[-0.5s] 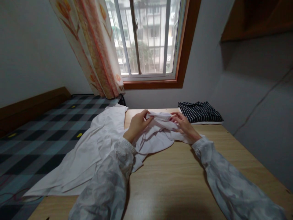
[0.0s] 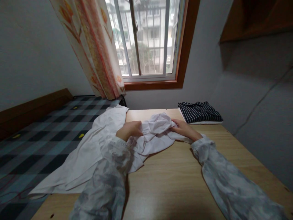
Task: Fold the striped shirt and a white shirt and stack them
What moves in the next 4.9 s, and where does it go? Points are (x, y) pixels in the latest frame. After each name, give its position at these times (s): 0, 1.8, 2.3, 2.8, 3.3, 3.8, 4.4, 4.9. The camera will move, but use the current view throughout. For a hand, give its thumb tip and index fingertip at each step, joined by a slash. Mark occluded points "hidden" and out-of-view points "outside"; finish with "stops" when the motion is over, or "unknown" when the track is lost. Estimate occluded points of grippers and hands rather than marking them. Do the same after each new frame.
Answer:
white long-sleeved shirt: (156, 134) (159, 105) (171, 93) (167, 128) (167, 128) (167, 129) (167, 129) (165, 130)
left hand: (142, 136)/(140, 130) (116, 89)/(116, 92) (110, 78)/(108, 86) (130, 114)/(127, 114) (138, 125)/(137, 125) (142, 119)/(138, 118) (142, 120)/(141, 122) (139, 116)/(135, 117)
right hand: (168, 128)/(167, 124) (197, 86)/(200, 89) unknown

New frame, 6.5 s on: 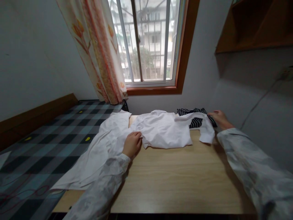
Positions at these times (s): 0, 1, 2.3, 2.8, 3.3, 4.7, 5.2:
white long-sleeved shirt: (163, 130) (163, 130) (162, 131) (161, 132) (168, 141) (171, 148) (170, 153)
left hand: (141, 139)/(144, 137) (143, 139)/(137, 134) (142, 130)/(142, 131) (145, 141)/(145, 140) (142, 145)/(136, 149) (142, 153)/(135, 157) (143, 143)/(139, 143)

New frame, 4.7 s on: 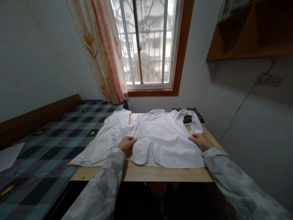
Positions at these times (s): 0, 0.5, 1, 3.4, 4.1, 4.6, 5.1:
white long-sleeved shirt: (164, 138) (164, 143) (163, 145) (161, 146) (163, 148) (159, 147) (157, 143)
left hand: (139, 142)/(134, 145) (141, 135)/(137, 135) (135, 129)/(132, 130) (108, 116)/(106, 118) unknown
right hand: (186, 140)/(187, 140) (183, 135)/(186, 135) (186, 126)/(188, 128) unknown

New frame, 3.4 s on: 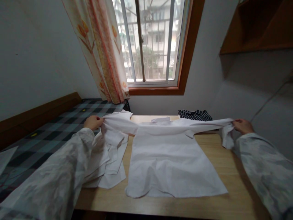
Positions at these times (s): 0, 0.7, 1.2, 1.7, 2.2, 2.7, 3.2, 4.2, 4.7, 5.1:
white long-sleeved shirt: (167, 156) (167, 156) (164, 156) (162, 151) (162, 151) (159, 149) (160, 149) (164, 151) stops

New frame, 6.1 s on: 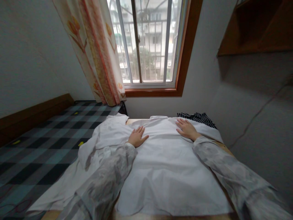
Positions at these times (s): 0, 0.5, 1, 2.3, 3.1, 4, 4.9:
white long-sleeved shirt: (164, 157) (166, 157) (165, 156) (166, 158) (168, 163) (173, 172) (167, 170)
left hand: (148, 136)/(146, 129) (142, 139)/(139, 131) (142, 158)/(141, 147) unknown
right hand: (177, 129)/(175, 123) (186, 130)/(187, 122) (188, 152)/(189, 141) (209, 178)/(211, 175) (212, 181)/(211, 168) (228, 191)/(225, 178) (204, 194)/(198, 172)

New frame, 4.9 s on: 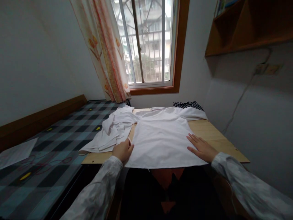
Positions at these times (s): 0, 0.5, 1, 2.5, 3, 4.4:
white long-sleeved shirt: (162, 135) (165, 137) (164, 139) (158, 139) (161, 139) (159, 140)
left hand: (133, 145)/(130, 145) (160, 129)/(158, 122) (152, 128)/(148, 122) (121, 115)/(117, 119) (153, 119)/(153, 119) (141, 122)/(140, 122)
right hand: (188, 148)/(186, 138) (167, 129)/(167, 121) (176, 128)/(175, 122) (168, 124)/(169, 119) (169, 122)/(168, 120) (165, 121)/(166, 119)

